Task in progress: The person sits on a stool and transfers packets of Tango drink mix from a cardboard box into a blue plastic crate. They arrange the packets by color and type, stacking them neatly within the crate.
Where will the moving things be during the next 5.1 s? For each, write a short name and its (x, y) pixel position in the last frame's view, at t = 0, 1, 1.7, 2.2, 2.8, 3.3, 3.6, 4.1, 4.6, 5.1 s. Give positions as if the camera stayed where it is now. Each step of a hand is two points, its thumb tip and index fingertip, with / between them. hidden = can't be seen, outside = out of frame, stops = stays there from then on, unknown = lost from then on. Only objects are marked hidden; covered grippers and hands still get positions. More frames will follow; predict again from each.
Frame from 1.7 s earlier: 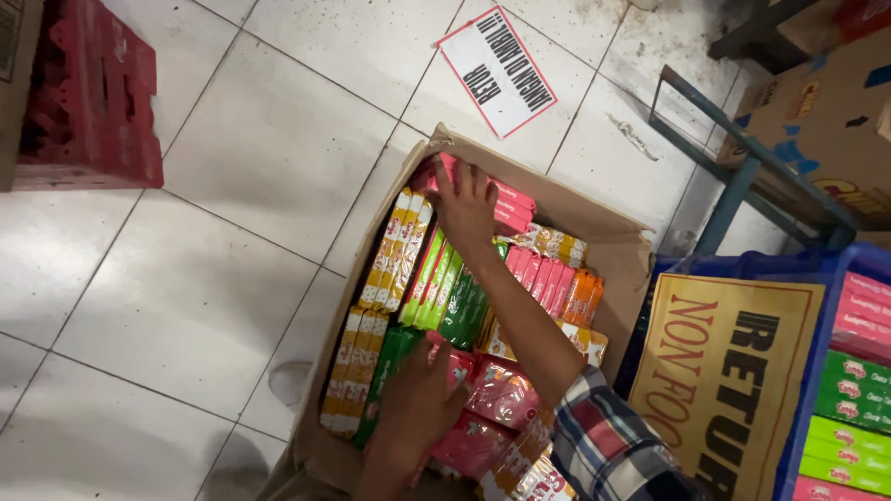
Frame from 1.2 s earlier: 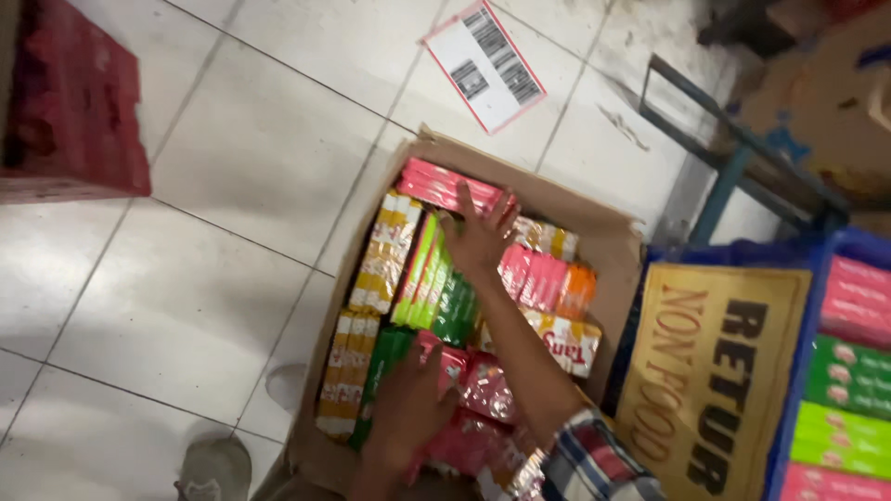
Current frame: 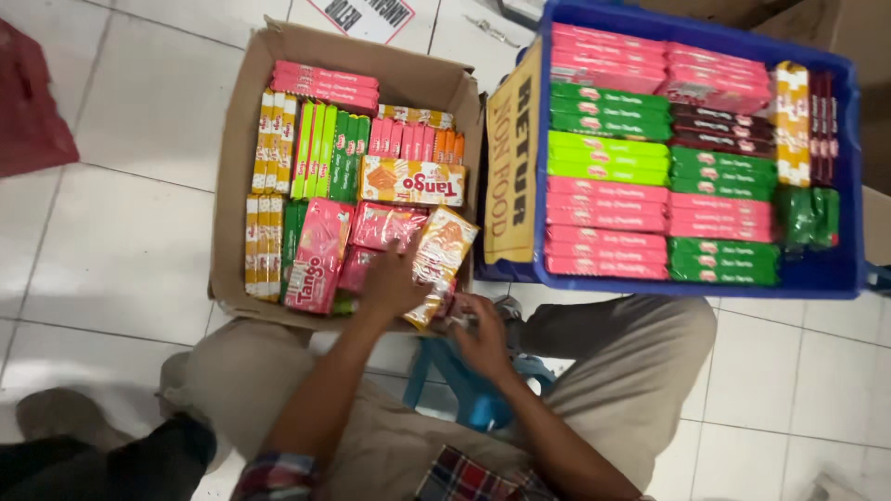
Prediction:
yellow-white Tango packet bundle: (440, 264) (413, 232) (397, 70) (411, 91) (414, 93) (413, 99) stops
pink Tango packet bundle: (317, 256) (317, 256) (324, 237) (321, 229) (323, 230) (322, 228) (322, 238) (321, 236) (307, 240) (289, 237)
pink Tango packet bundle: (362, 270) (362, 270) (362, 270) (362, 270) (362, 270) (362, 270) (362, 270) (362, 270) (395, 272) (402, 271)
left hand: (430, 287)/(415, 231) (417, 265)/(374, 203) (349, 216)/(331, 190) (344, 212)/(331, 192) (343, 224)/(332, 202) (347, 220)/(338, 200) (343, 224)/(333, 204) (344, 267)/(317, 217) (327, 265)/(281, 234) (274, 247)/(253, 224)
right hand: (452, 321)/(456, 294) (405, 229)/(450, 165) (387, 101)/(372, 37) (405, 104)/(368, 81) (394, 111)/(382, 77) (382, 111)/(391, 89) (387, 132)/(402, 116) (409, 320)/(405, 295) (413, 317)/(413, 285) (279, 228)/(322, 188)

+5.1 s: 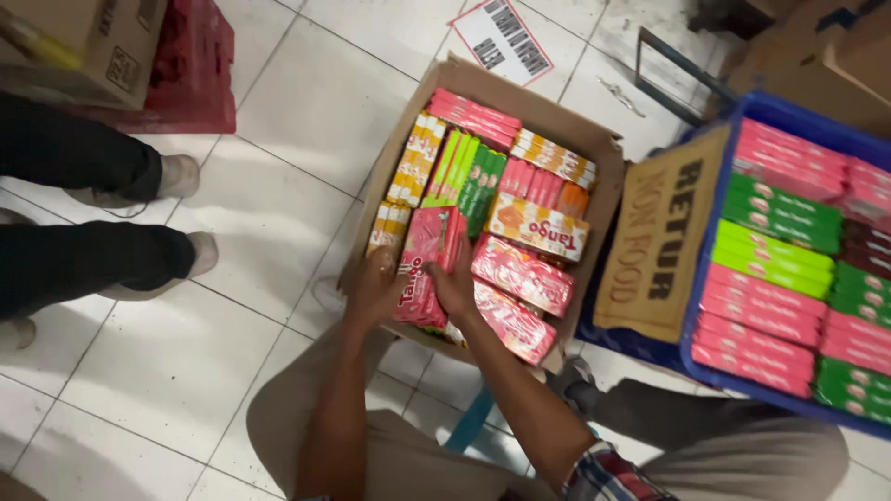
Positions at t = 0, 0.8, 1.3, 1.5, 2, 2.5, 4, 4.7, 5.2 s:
pink Tango packet bundle: (429, 267) (387, 239) stops
pink Tango packet bundle: (511, 323) (511, 323) (492, 310) (491, 312) (456, 255) (414, 242) (413, 257) stops
pink Tango packet bundle: (523, 274) (523, 274) (523, 274) (523, 274) (523, 274) (519, 276) (455, 272) (437, 274) (438, 267)
left hand: (412, 273)/(396, 246) (380, 255)/(354, 245) (414, 280)/(387, 259) (425, 286)/(404, 265) (483, 288)/(427, 233) (429, 269)/(407, 223) (471, 294)/(435, 247) (450, 273)/(463, 248) (459, 297)/(461, 248)
right hand: (424, 258)/(465, 228) (387, 290)/(388, 250) (492, 357)/(503, 306) (487, 350)/(493, 299) (454, 313)/(488, 247) (503, 320)/(517, 288) (506, 336)/(537, 298) (509, 312)/(528, 273) (503, 254)/(518, 195)

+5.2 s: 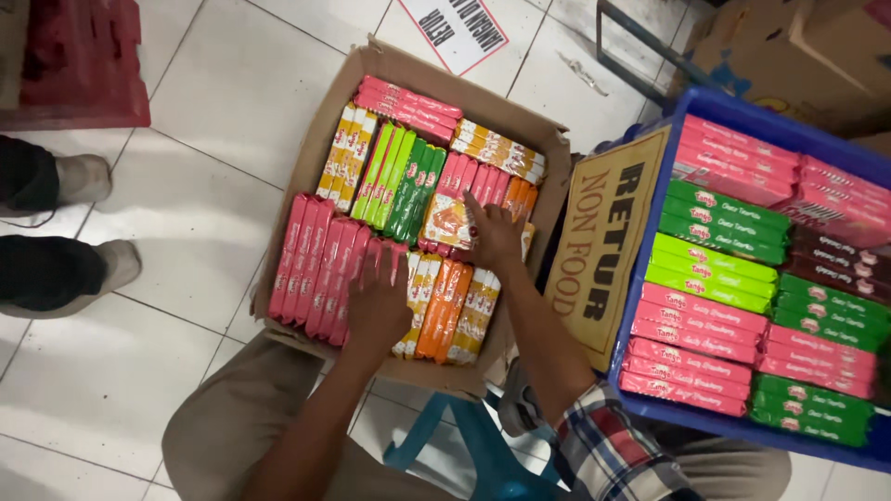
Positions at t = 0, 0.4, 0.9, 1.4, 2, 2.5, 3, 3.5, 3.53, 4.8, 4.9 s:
yellow-white Tango packet bundle: (471, 227) (457, 260) (444, 285) (422, 294) (405, 304) stops
green Tango packet bundle: outside outside outside outside outside outside (889, 373) outside outside (476, 364) (467, 336)
left hand: (401, 310)/(401, 258) (443, 321)/(424, 244) (447, 321)/(443, 266) (430, 331)/(444, 302) (600, 412)/(612, 382) (713, 396)/(722, 363) (730, 394)/(723, 354) (713, 407)/(711, 360) (708, 408)/(708, 361) (511, 408)/(442, 354) (498, 375)/(443, 326)
right hand: (452, 258)/(466, 194) (446, 282)/(501, 238) (484, 344)/(506, 302) (494, 410)/(502, 372) (716, 494)/(730, 470) (879, 398)/outside (874, 384)/outside outside outside (611, 404)/(640, 367) (610, 401)/(640, 364)

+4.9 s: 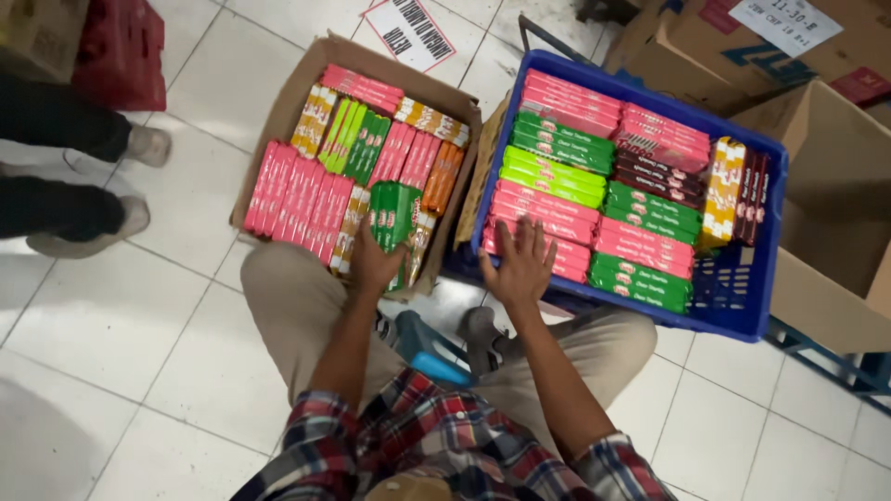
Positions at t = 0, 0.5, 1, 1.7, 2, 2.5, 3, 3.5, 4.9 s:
green Tango packet bundle: (639, 283) (639, 283) (639, 283) (639, 283) (639, 283) (638, 277) (649, 267) (677, 264) (424, 229)
left hand: (408, 247)/(369, 212) (399, 252)/(381, 222) (427, 238)/(413, 209) (505, 286)/(512, 243) (505, 288)/(514, 244) (504, 285)/(516, 243) (502, 288)/(517, 243) (493, 302)/(503, 253) (442, 243)/(422, 208)
right hand: (479, 250)/(499, 223) (478, 251)/(500, 220) (480, 248)/(502, 219) (685, 275)/(695, 289) (674, 279)/(674, 285) (714, 280)/(708, 285) (623, 270)/(682, 250) (653, 260)/(754, 269) (461, 266)/(484, 220)

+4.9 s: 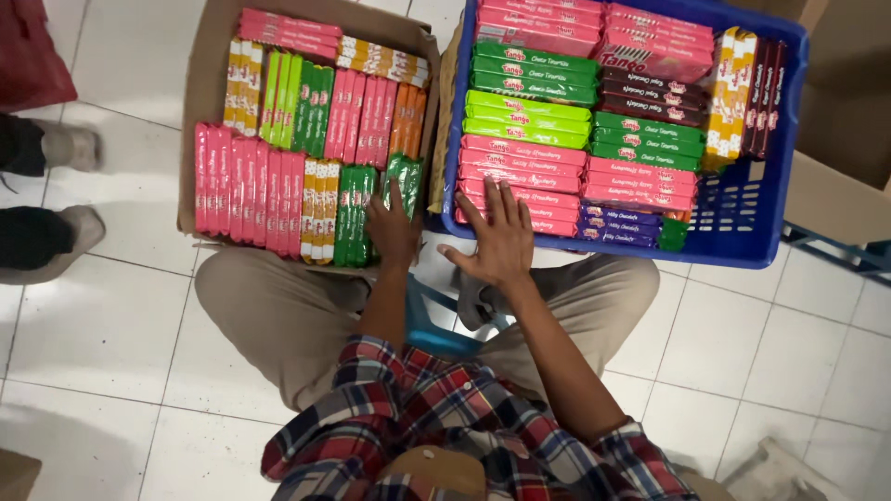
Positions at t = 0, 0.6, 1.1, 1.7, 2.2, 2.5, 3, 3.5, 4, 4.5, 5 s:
green Tango packet bundle: (400, 192) (391, 205) (389, 199) (386, 210) stops
pink Tango packet bundle: (518, 209) (518, 209) (518, 209) (500, 197) (509, 196) (528, 203) (518, 202) (513, 189) (363, 107) (407, 103) (412, 106)
left hand: (419, 212)/(390, 178) (410, 231)/(391, 204) (427, 214)/(428, 181) (454, 248)/(460, 205) (457, 250)/(461, 205) (457, 250)/(465, 206) (458, 250)/(462, 208) (488, 269)/(436, 174) (384, 131)/(336, 104) (424, 129)/(388, 108) (428, 163)/(409, 130)
right hand: (440, 249)/(457, 194) (441, 248)/(457, 194) (457, 242)/(460, 193) (558, 216)/(556, 217) (576, 215)/(574, 216) (590, 213)/(594, 207) (475, 222)/(547, 179) (493, 211)/(611, 142) (415, 210)/(429, 178) (412, 205)/(428, 178) (409, 203)/(431, 178)

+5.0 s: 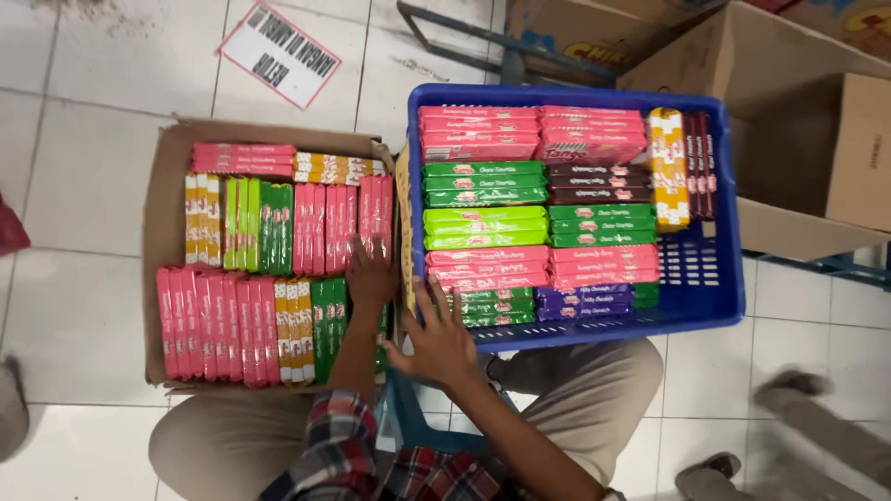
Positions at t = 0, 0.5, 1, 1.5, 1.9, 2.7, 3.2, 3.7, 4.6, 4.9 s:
pink Tango packet bundle: (487, 267) (487, 267) (473, 262) (481, 273) (500, 292) (491, 278) (464, 350) (295, 249) (338, 223) (340, 255)
left hand: (398, 265)/(375, 237) (408, 378)/(401, 349) (450, 366)/(449, 330) (446, 367)/(448, 329) (444, 367)/(446, 330) (449, 374)/(449, 336) (457, 386)/(388, 305) (326, 268)/(278, 248) (370, 256)/(341, 238) (392, 292)/(380, 261)
right hand: (385, 338)/(403, 308) (420, 326)/(423, 303) (533, 278)/(535, 266) (543, 289)/(541, 288) (524, 287)/(523, 281) (471, 267)/(520, 242) (440, 349)/(504, 288) (370, 335)/(386, 286) (367, 328)/(384, 290) (393, 313)/(391, 287)

